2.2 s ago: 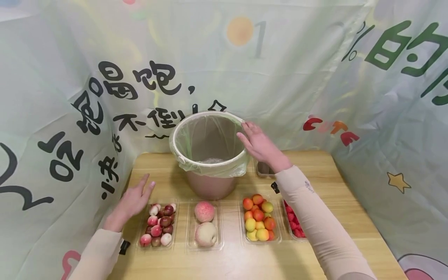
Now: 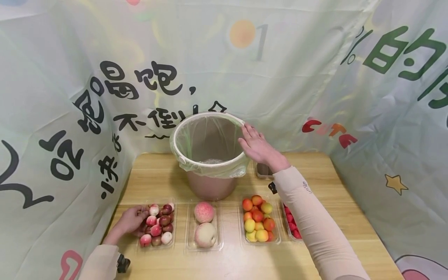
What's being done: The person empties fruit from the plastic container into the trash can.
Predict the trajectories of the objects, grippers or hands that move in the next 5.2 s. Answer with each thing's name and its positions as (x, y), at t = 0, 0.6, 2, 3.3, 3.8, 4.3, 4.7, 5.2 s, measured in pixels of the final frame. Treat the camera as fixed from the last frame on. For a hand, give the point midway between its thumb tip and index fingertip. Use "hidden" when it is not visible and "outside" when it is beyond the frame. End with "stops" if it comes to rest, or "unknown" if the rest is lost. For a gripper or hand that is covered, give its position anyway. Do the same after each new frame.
clear plastic plum container: (157, 226) (155, 212) (148, 146) (190, 121) (198, 122) (202, 121) (200, 119) (201, 117)
bunch of small red and white plums: (158, 225) (155, 211) (149, 146) (189, 124) (198, 127) (202, 125) (201, 125) (202, 121)
left hand: (150, 214) (145, 202) (134, 140) (174, 115) (184, 112) (188, 109) (188, 109) (188, 104)

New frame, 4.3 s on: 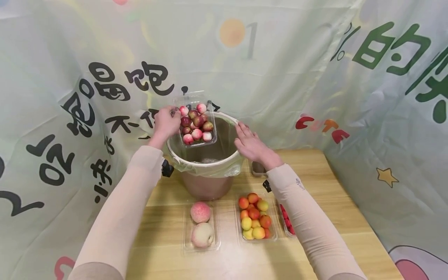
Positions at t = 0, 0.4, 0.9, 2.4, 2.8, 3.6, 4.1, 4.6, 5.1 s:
clear plastic plum container: (195, 121) (193, 119) (194, 117) (189, 112) (188, 112) (189, 110) (188, 111) stops
bunch of small red and white plums: (195, 124) (195, 124) (195, 121) (192, 126) (192, 125) (193, 122) (207, 160) stops
left hand: (180, 110) (180, 109) (181, 104) (176, 101) (177, 99) (176, 97) (175, 97) (174, 97) (171, 97)

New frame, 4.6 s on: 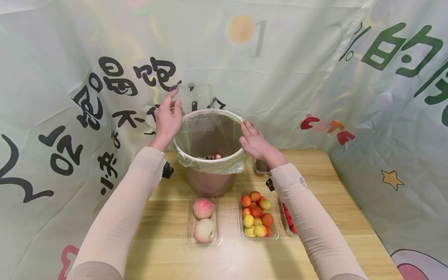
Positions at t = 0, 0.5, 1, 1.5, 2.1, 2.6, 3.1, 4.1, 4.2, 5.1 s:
clear plastic plum container: (194, 107) (191, 108) (172, 108) (149, 114) (142, 132) (149, 158) (151, 177) (155, 208) (155, 209) (153, 217)
left hand: (181, 94) (178, 93) (154, 93) (133, 100) (122, 118) (133, 145) (139, 164) (146, 195) (146, 198) (144, 206)

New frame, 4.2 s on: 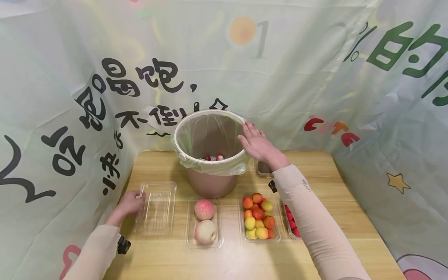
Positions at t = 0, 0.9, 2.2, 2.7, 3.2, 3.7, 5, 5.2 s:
left hand: (148, 198) (146, 206) (142, 198) (154, 187) (174, 194) (188, 206) (195, 214) (195, 213)

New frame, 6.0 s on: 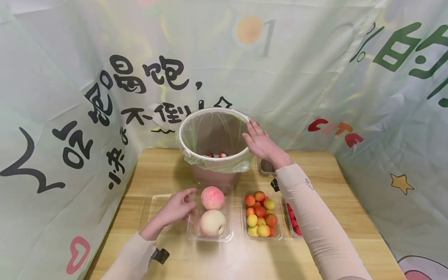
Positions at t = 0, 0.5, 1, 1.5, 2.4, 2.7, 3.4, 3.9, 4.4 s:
clear plastic peach container: (211, 214) (212, 205) (208, 192) (207, 170) (208, 144) (209, 138) (208, 116) (205, 115) (202, 112)
pink peach: (212, 198) (213, 188) (210, 175) (206, 155) (203, 133) (205, 127) (199, 105) (196, 104) (195, 102)
pale cream peach: (212, 223) (213, 217) (210, 206) (208, 184) (208, 155) (210, 149) (210, 127) (208, 125) (206, 124)
left hand: (200, 198) (200, 189) (197, 176) (195, 159) (193, 138) (195, 130) (192, 109) (188, 106) (187, 103)

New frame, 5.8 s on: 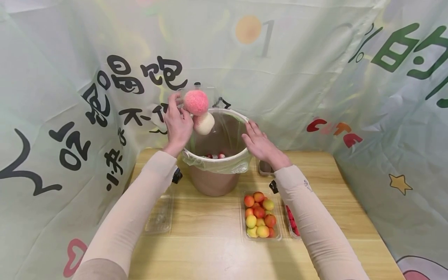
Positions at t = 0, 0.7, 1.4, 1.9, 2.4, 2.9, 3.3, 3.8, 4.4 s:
clear plastic peach container: (199, 110) (197, 109) (197, 110) (197, 113) (201, 120) (200, 138) (204, 158) (207, 178) (206, 201)
pale cream peach: (204, 123) (214, 157) stops
left hand: (185, 102) (181, 102) (181, 103) (182, 105) (185, 109) (183, 124) (190, 144) (195, 165) (195, 187)

